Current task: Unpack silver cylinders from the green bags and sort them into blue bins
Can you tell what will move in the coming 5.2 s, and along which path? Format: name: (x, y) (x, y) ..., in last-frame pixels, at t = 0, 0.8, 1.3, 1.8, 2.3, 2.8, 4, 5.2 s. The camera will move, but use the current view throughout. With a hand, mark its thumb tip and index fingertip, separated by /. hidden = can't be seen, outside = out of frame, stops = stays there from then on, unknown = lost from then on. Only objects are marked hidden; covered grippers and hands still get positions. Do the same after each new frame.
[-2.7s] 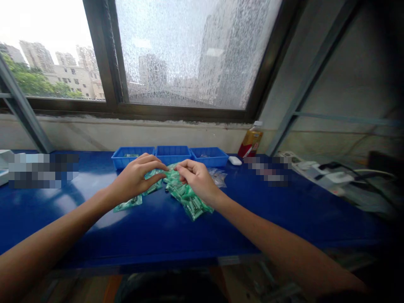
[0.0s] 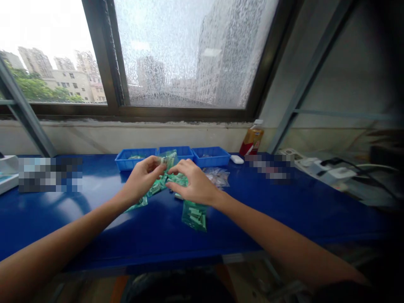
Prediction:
green bag of silver cylinders: (168, 159) (171, 162) (176, 161) (175, 160) (160, 175) (173, 164) (178, 174) hidden
green bag of silver cylinders: (194, 216) (194, 216) (194, 216) (194, 216) (194, 216) (194, 216) (194, 216) (173, 175)
left hand: (168, 166)/(166, 169) (167, 163)/(165, 171) (168, 173)/(173, 170) (169, 172)/(168, 175) (158, 166)/(162, 163) (165, 160)/(169, 176) (166, 178)/(169, 176) (168, 172)/(172, 170)
right hand: (169, 177)/(169, 176) (180, 174)/(167, 172) (178, 165)/(180, 171) (179, 165)/(178, 166) (168, 176)/(168, 169) (181, 167)/(183, 169) (186, 186)/(184, 179) (170, 182)/(172, 181)

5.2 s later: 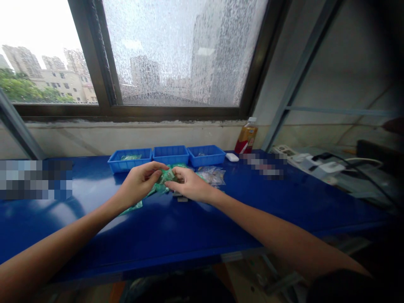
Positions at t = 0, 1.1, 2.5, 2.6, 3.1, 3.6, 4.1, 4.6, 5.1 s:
green bag of silver cylinders: (167, 176) (149, 166) hidden hidden hidden hidden hidden hidden hidden
green plastic bag: hidden hidden (160, 180) (158, 190) (144, 218) (144, 218) (144, 218) (142, 220) (150, 202)
small clear plastic bag: hidden hidden (188, 165) (185, 165) (167, 166) (167, 171) (168, 172) (199, 152) hidden
left hand: (163, 173)/(167, 171) (151, 166)/(151, 163) (152, 178)/(165, 172) (150, 181)/(166, 181) (165, 172)/(165, 173) (163, 171)/(167, 179) (166, 176)/(167, 170) (155, 206)/(156, 208) (156, 196)/(155, 196)
right hand: (165, 183)/(167, 181) (179, 187)/(175, 174) (191, 171)/(186, 162) (190, 168)/(186, 161) (173, 176)/(170, 176) (172, 174)/(168, 174) (172, 172)/(173, 170) (204, 152)/(204, 153) (172, 177)/(174, 177)

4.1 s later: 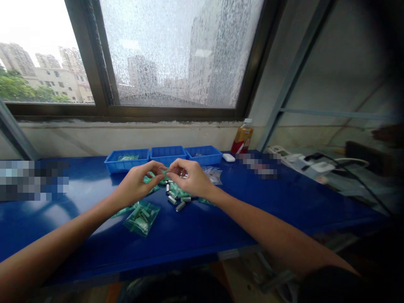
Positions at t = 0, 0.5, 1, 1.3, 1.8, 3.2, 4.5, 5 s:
green plastic bag: (141, 218) (139, 220) (147, 202) (161, 173) (162, 172) (125, 139) (128, 158) (128, 158)
small clear plastic bag: (165, 172) (196, 153) hidden hidden hidden hidden hidden hidden
left hand: (163, 176)/(165, 170) (152, 206)/(153, 208) (154, 196)/(152, 196) (154, 172)/(155, 174) (157, 165)/(159, 175) (124, 146)/(120, 143) (160, 168)/(165, 177) (159, 170)/(160, 170)
right hand: (170, 172)/(171, 170) (201, 152)/(201, 153) (169, 176)/(172, 177) (168, 165)/(165, 169) (173, 175)/(172, 178) (179, 167)/(178, 170) (176, 165)/(172, 166) (170, 161)/(166, 176)

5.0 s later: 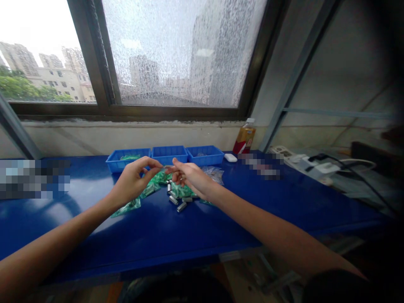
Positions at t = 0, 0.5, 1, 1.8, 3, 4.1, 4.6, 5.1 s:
small clear plastic bag: (165, 169) (162, 169) (172, 183) (168, 186) (161, 170) hidden hidden hidden
small clear plastic bag: hidden hidden hidden hidden hidden (182, 170) (163, 171) (167, 168)
left hand: (160, 169)/(161, 170) (160, 165)/(161, 174) (164, 183)/(173, 183) (170, 180)/(161, 190) (162, 178)/(171, 180) (164, 190)/(163, 182) (162, 165)/(167, 176) (159, 174)/(167, 171)
right hand: (172, 161)/(167, 175) (170, 176)/(165, 175) (167, 188)/(170, 187) (171, 187)/(170, 188) (167, 170)/(171, 169) (182, 173)/(179, 167) (171, 170)/(166, 171) (169, 166)/(169, 173)

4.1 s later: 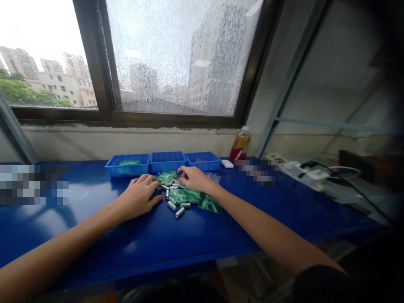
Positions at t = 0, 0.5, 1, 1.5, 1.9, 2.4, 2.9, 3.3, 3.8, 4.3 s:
small clear plastic bag: (180, 176) (162, 176) (167, 174) (184, 165) hidden hidden hidden hidden hidden hidden
small clear plastic bag: hidden hidden hidden hidden (180, 173) (163, 177) (172, 159) (197, 164) hidden hidden
small clear plastic bag: hidden hidden hidden hidden hidden hidden hidden hidden (185, 173) (165, 177)
left hand: (162, 196)/(162, 187) (162, 171)/(166, 181) (158, 179)/(166, 177) (164, 194)/(167, 190) (166, 197)/(168, 189) (163, 174)/(165, 180) (169, 189)/(170, 185) (172, 207)/(177, 201) (169, 202)/(173, 197) (165, 180)/(162, 171)
right hand: (181, 178)/(177, 172) (170, 176)/(165, 177) (169, 172)/(168, 179) (187, 167)/(185, 165) (181, 177)/(179, 168) (169, 184)/(164, 187) (178, 163)/(178, 166) (197, 166)/(202, 167) (187, 177)/(184, 166) (170, 177)/(169, 177)

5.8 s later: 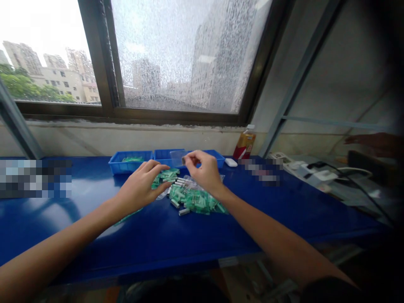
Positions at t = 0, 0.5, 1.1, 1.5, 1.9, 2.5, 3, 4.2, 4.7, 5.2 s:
small clear plastic bag: (162, 194) (158, 172) (166, 170) (168, 174) (201, 158) hidden hidden hidden hidden hidden
small clear plastic bag: hidden hidden hidden hidden hidden (176, 166) (166, 169) (202, 151) (201, 158) hidden
small clear plastic bag: hidden hidden hidden hidden hidden hidden hidden hidden (210, 179) (169, 173)
left hand: (168, 186)/(169, 172) (157, 171)/(157, 172) (165, 170)/(165, 180) (165, 179)/(169, 178) (173, 197)/(176, 194) (168, 171)/(173, 178) (165, 171)/(163, 171) (173, 195)/(175, 192) (174, 198)/(175, 195) (165, 168)/(169, 178)
right hand: (186, 158)/(185, 162) (180, 161)/(179, 175) (176, 176)/(168, 173) (172, 168)/(175, 180) (202, 154)/(205, 149) (183, 165)/(180, 167) (170, 176)/(172, 176) (207, 151)/(207, 146) (213, 173)/(211, 176) (178, 170)/(175, 174)

